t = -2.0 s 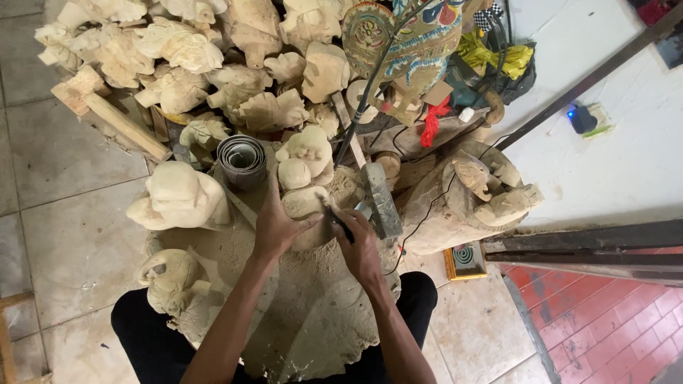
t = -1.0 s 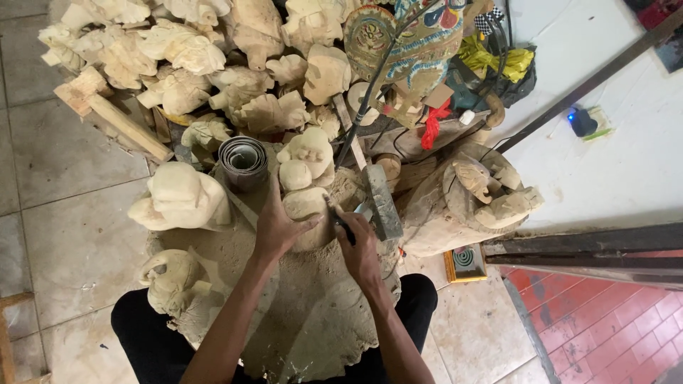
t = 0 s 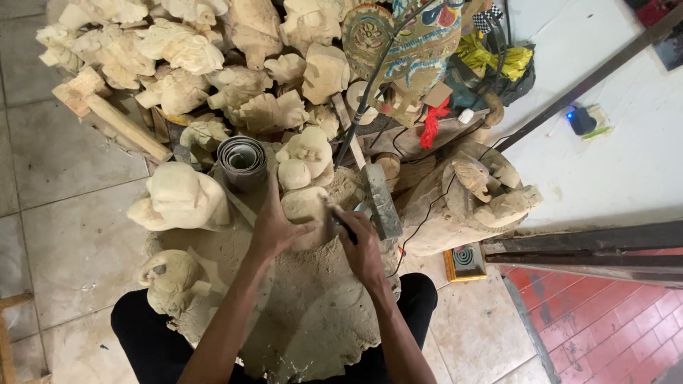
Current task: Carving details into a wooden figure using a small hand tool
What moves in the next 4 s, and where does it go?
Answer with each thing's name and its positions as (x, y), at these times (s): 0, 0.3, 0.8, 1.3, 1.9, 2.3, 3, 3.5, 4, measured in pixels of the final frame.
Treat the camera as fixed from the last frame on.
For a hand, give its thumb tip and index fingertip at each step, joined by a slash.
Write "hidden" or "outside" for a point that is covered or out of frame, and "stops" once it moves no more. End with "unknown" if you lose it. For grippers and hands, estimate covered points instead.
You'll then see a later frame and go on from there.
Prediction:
small black rotary carving tool: (343, 223) (334, 227) (347, 217) (337, 218) (329, 225) (327, 221) (329, 221) (324, 220) (331, 216)
left hand: (324, 225)/(279, 166) (324, 228)/(276, 161) (324, 220)/(280, 156) (329, 219)/(280, 152) (322, 225)/(273, 157) stops
right hand: (339, 228)/(336, 212) (332, 231)/(328, 217) (343, 219)/(340, 203) (333, 222)/(331, 209) (326, 230)/(322, 216) (324, 223)/(319, 209) (322, 223)/(320, 210) (318, 225)/(316, 211) (328, 221)/(323, 209)

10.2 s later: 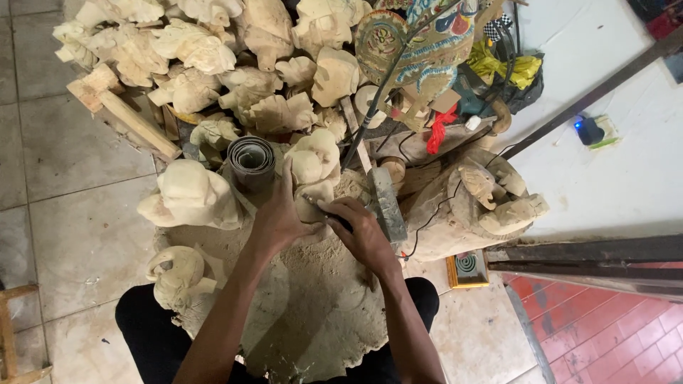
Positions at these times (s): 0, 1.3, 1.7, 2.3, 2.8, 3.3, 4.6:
right hand: (327, 215)/(321, 203) (324, 219)/(316, 208) (326, 220)/(323, 209) (330, 216)/(324, 203) (331, 218)/(325, 204) (334, 218)/(329, 204) (337, 222)/(333, 210)

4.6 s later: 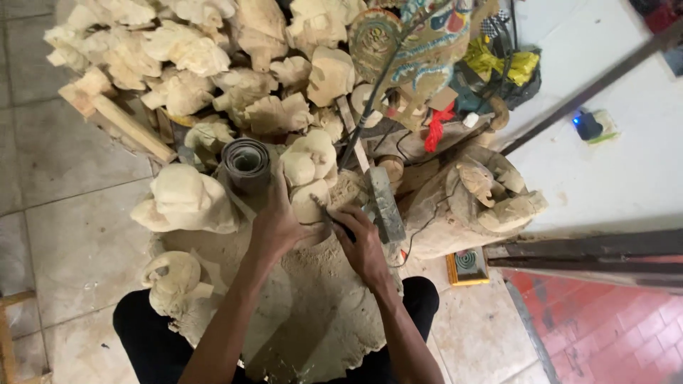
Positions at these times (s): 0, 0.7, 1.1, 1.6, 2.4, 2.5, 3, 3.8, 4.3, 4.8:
small black rotary carving tool: (338, 223) (339, 221) (334, 221) (336, 221) (336, 218) (336, 219) (339, 214) (341, 213) (344, 210) (344, 209)
left hand: (331, 226)/(282, 158) (334, 222)/(284, 157) (329, 221)/(287, 158) (328, 224)/(287, 161) (332, 230)/(289, 159) (336, 228)/(293, 158) (331, 224)/(291, 158) (328, 227)/(293, 160) (326, 233)/(301, 153) (323, 230)/(302, 155)

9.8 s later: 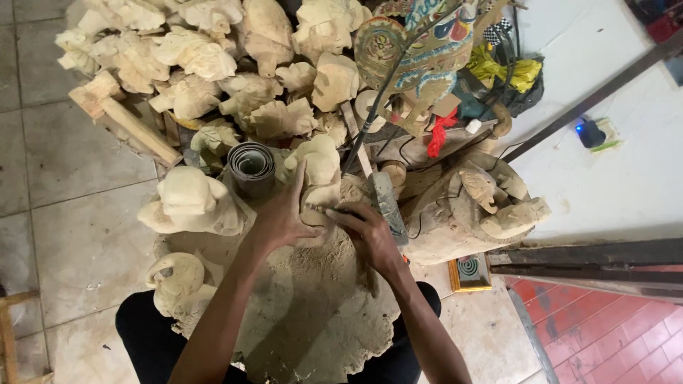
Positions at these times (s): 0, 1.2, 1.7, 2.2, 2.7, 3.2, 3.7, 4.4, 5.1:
left hand: (327, 235)/(305, 158) (323, 233)/(306, 156) (325, 233)/(308, 155) (325, 235)/(307, 156) (320, 231)/(304, 156) (327, 231)/(306, 154) (326, 232)/(305, 157) (326, 229)/(287, 156) (331, 230)/(278, 160)

